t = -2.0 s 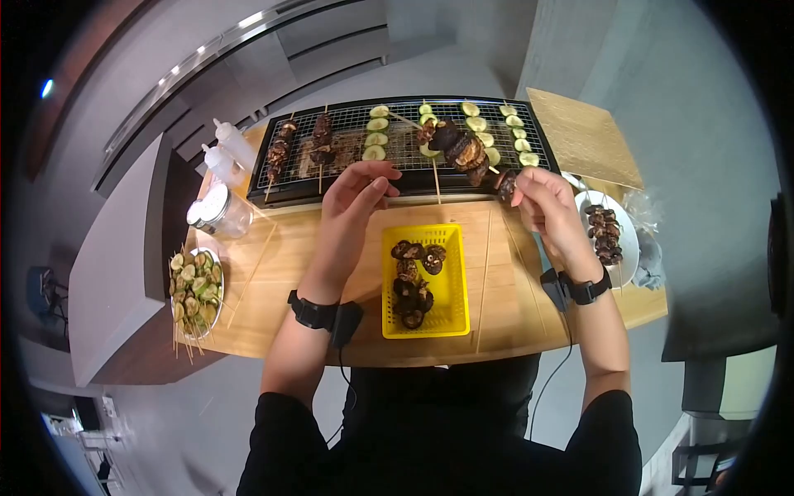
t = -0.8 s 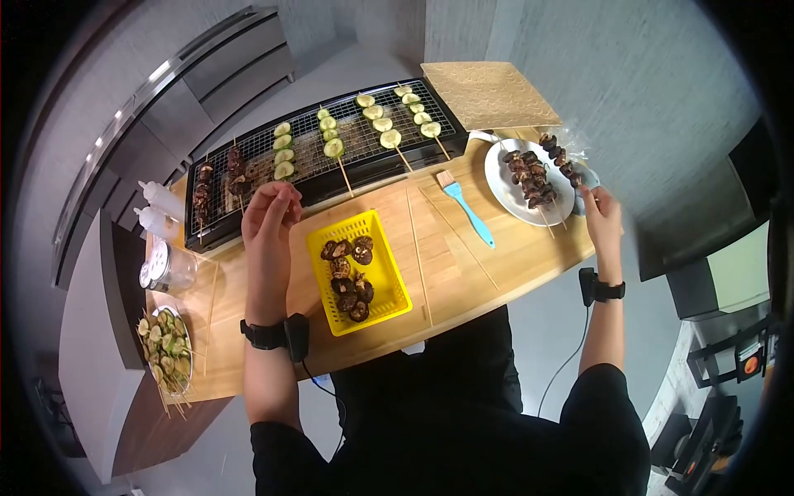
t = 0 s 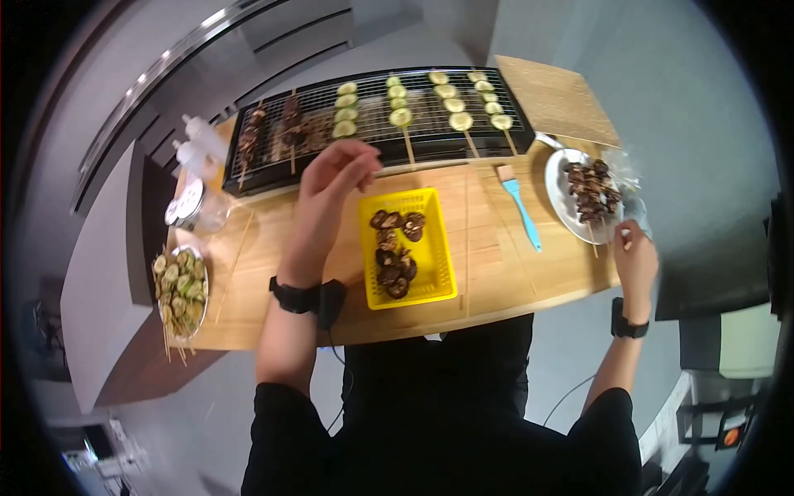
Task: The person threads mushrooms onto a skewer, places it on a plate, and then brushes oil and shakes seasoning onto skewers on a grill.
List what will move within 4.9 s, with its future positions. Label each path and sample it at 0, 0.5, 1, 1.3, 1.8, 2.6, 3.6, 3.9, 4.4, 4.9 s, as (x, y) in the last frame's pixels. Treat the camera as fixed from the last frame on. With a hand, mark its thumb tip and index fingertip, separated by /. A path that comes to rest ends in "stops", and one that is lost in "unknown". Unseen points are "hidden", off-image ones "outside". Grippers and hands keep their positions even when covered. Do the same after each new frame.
bamboo skewer: (510, 238) (510, 238) (508, 221) (531, 181) (458, 103) (390, 159) stops
small mushroom piece: hidden hidden hidden hidden (382, 173) (324, 138) (319, 136) stops
left hand: (368, 160)/(373, 160) (412, 247)/(413, 239) (409, 269)/(411, 260) (410, 253)/(411, 247) (370, 162)/(362, 164) (316, 147)/(303, 151) stops
right hand: (620, 230)/(623, 230) (546, 248)/(551, 242) (537, 257)/(544, 254) (550, 247)/(554, 245) (480, 167)/(483, 158) (454, 190)/(458, 188) stops

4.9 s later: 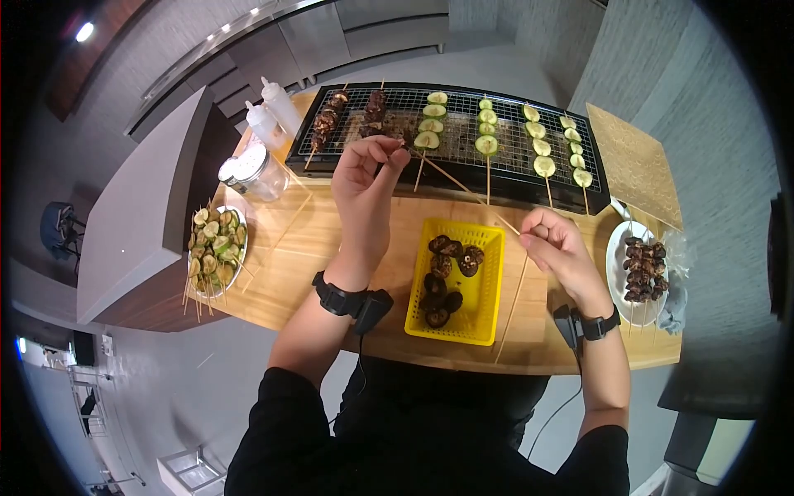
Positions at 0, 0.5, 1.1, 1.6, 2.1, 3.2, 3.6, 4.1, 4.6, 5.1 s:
bamboo skewer: (468, 191) (468, 190) (468, 191) (468, 191) (469, 191) (465, 202) (475, 186) (482, 183) (483, 177) (481, 175)
small mushroom piece: (403, 144) (405, 146) (406, 146) (408, 143) (417, 147) (495, 219) (528, 225) stops
dark round mushroom: (473, 255) (473, 255) (473, 255) (473, 255) (473, 255) (470, 263) (469, 266) (465, 268) (478, 216) (421, 149)
left hand: (398, 154)/(386, 161) (403, 157)/(389, 161) (403, 157)/(387, 160) (395, 154)/(386, 152) (407, 156)/(397, 130) (482, 255)/(492, 219) (470, 279)/(476, 262) (467, 277)/(473, 264) (476, 227)/(477, 204) (419, 162)/(415, 132)
right hand: (523, 239)/(526, 239) (523, 238)/(527, 238) (524, 238)/(527, 238) (524, 239)/(527, 239) (524, 239)/(527, 238) (530, 233)/(529, 236) (537, 225)/(534, 227) (539, 223)/(535, 224) stops

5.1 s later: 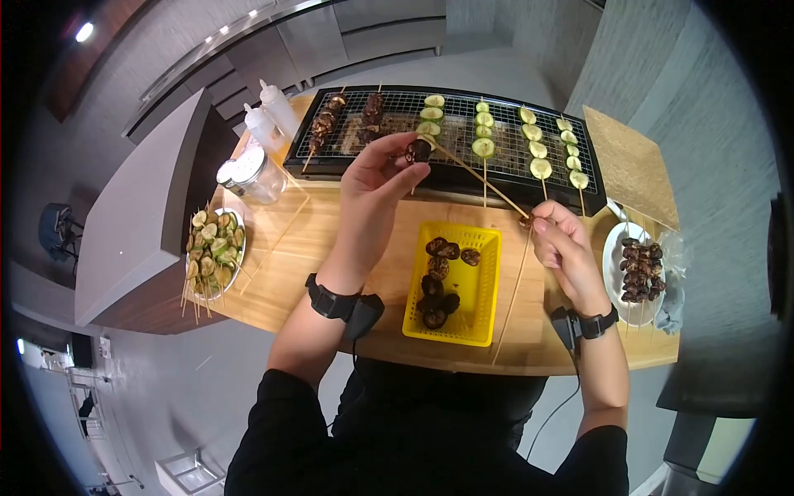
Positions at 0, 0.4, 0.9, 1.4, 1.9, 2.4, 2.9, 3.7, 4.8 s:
bamboo skewer: (478, 177) (473, 182) (469, 184) (469, 183) (470, 184) (470, 186) (463, 199) (464, 232) (493, 186)
small mushroom piece: (525, 222) (522, 223) (520, 224) (519, 222) (519, 223) (521, 224) (516, 230) (516, 251) hidden
dark round mushroom: (418, 151) (401, 139) (407, 139) (410, 140) (415, 145) (428, 155) (472, 200) (504, 247) (528, 214)
left hand: (416, 165)/(412, 135) (384, 146)/(399, 129) (390, 149)/(403, 134) (396, 153)/(401, 130) (403, 158)/(405, 137) (415, 166)/(422, 142) (465, 214)/(470, 189) (485, 261)/(492, 234) (452, 275)/(461, 253)
right hand: (538, 221)/(534, 222) (535, 223)/(531, 224) (532, 223)/(527, 225) (532, 222)/(528, 224) (531, 222)/(528, 224) (533, 223)/(529, 225) (528, 231)/(526, 233) (525, 248)/(519, 244) (547, 223)/(539, 218)

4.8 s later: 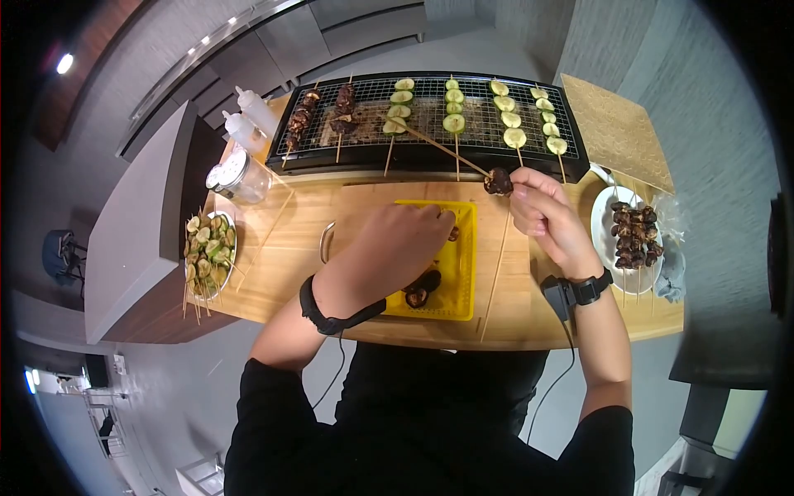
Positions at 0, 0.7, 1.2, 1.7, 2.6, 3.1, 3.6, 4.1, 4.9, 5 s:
bamboo skewer: (458, 157) (458, 157) (437, 158) (435, 160) (434, 157) (434, 157) (434, 159) (434, 164) (422, 192) (416, 199)
dark round mushroom: (498, 182) (497, 180) (487, 184) (482, 184) (482, 182) (482, 182) (482, 182) (480, 187) (474, 206) (470, 212)
cracked-cap brown mushroom: hidden (430, 178) (363, 128) (371, 129) (374, 131) (376, 130) (381, 133) (392, 148) (434, 198) (441, 208)
left hand: (428, 252)/(435, 228) (414, 187)/(425, 162) (345, 135)/(349, 114) (352, 138)/(353, 121) (356, 138)/(359, 115) (362, 142)/(358, 114) (370, 147)/(362, 115) (391, 163)/(375, 119) (436, 222)/(434, 167) (442, 233)/(444, 177)
right hand: (518, 189)/(509, 186) (519, 189)/(511, 186) (507, 196)/(501, 191) (502, 194)/(496, 191) (502, 194)/(496, 191) (502, 194)/(497, 191) (503, 194)/(496, 191) (501, 196)/(495, 194) (494, 215)/(491, 209) (492, 220)/(489, 214)

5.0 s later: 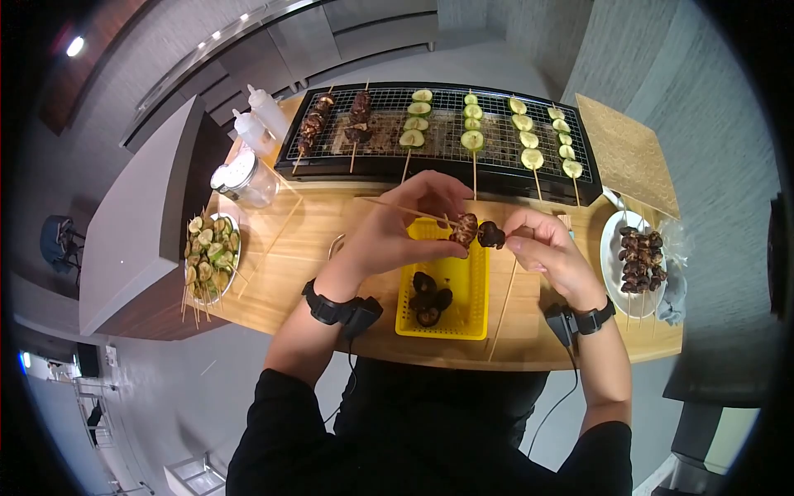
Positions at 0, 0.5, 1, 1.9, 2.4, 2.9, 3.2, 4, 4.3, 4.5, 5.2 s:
bamboo skewer: (435, 218) (467, 179) (465, 176) (459, 177) (456, 177) (450, 181) (449, 183) (449, 183) (449, 187) (448, 189) (446, 196)
dark round mushroom: (489, 234) (512, 208) (511, 205) (507, 207) (505, 207) (500, 209) (498, 210) (499, 211) (498, 213) (497, 214) (501, 220)
cracked-cap brown mushroom: (463, 231) (492, 205) (491, 203) (487, 203) (485, 203) (480, 206) (479, 207) (479, 207) (478, 210) (477, 212) (484, 217)
dark mushroom cap: hidden hidden hidden (401, 156) (387, 147) (382, 146) (383, 150) (394, 157) (412, 171) (424, 178) (470, 212)
left hand: (462, 256)/(467, 199) (454, 249)/(464, 219) (432, 256)/(436, 241) (387, 158)/(390, 141) (394, 165)/(382, 133) (388, 163)/(376, 130) (390, 166)/(380, 131) (377, 156)/(384, 136) (399, 169)/(399, 137) (410, 177)/(401, 133) (453, 229)/(450, 168)
right hand: (510, 244)/(507, 238) (529, 221)/(523, 217) (528, 219)/(523, 215) unknown

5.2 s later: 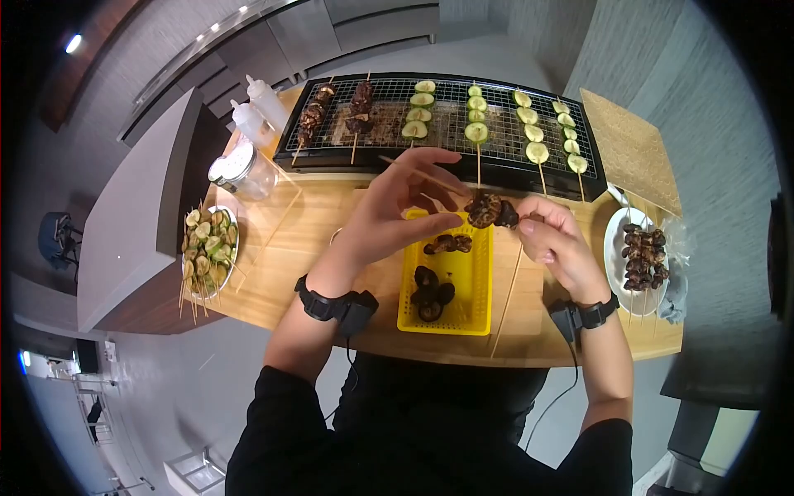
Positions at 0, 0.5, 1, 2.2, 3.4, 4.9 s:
bamboo skewer: (450, 188) (475, 164) (473, 164) (460, 170) (454, 174) (455, 182)
dark round mushroom: (506, 215) (519, 196) (519, 196) (513, 203) (508, 206) (509, 209)
cracked-cap brown mushroom: (489, 211) (502, 190) (499, 191) (494, 196) (488, 200) (489, 203)
dark mushroom cap: (475, 206) (490, 180) (488, 182) (484, 189) (478, 193) (479, 197)
brown mushroom: (444, 243) (444, 243) (446, 248) (389, 136) (399, 139) (423, 165)
left hand: (459, 223)/(455, 161) (441, 254)/(441, 239) (439, 257)/(446, 239) (373, 143)/(384, 119) (380, 148)/(383, 120) (417, 175)/(418, 147)
right hand: (524, 225)/(519, 220) (537, 209)/(531, 205) (535, 210)/(530, 206) (532, 215)/(527, 212) (528, 215)/(522, 213) (526, 219)/(525, 218)

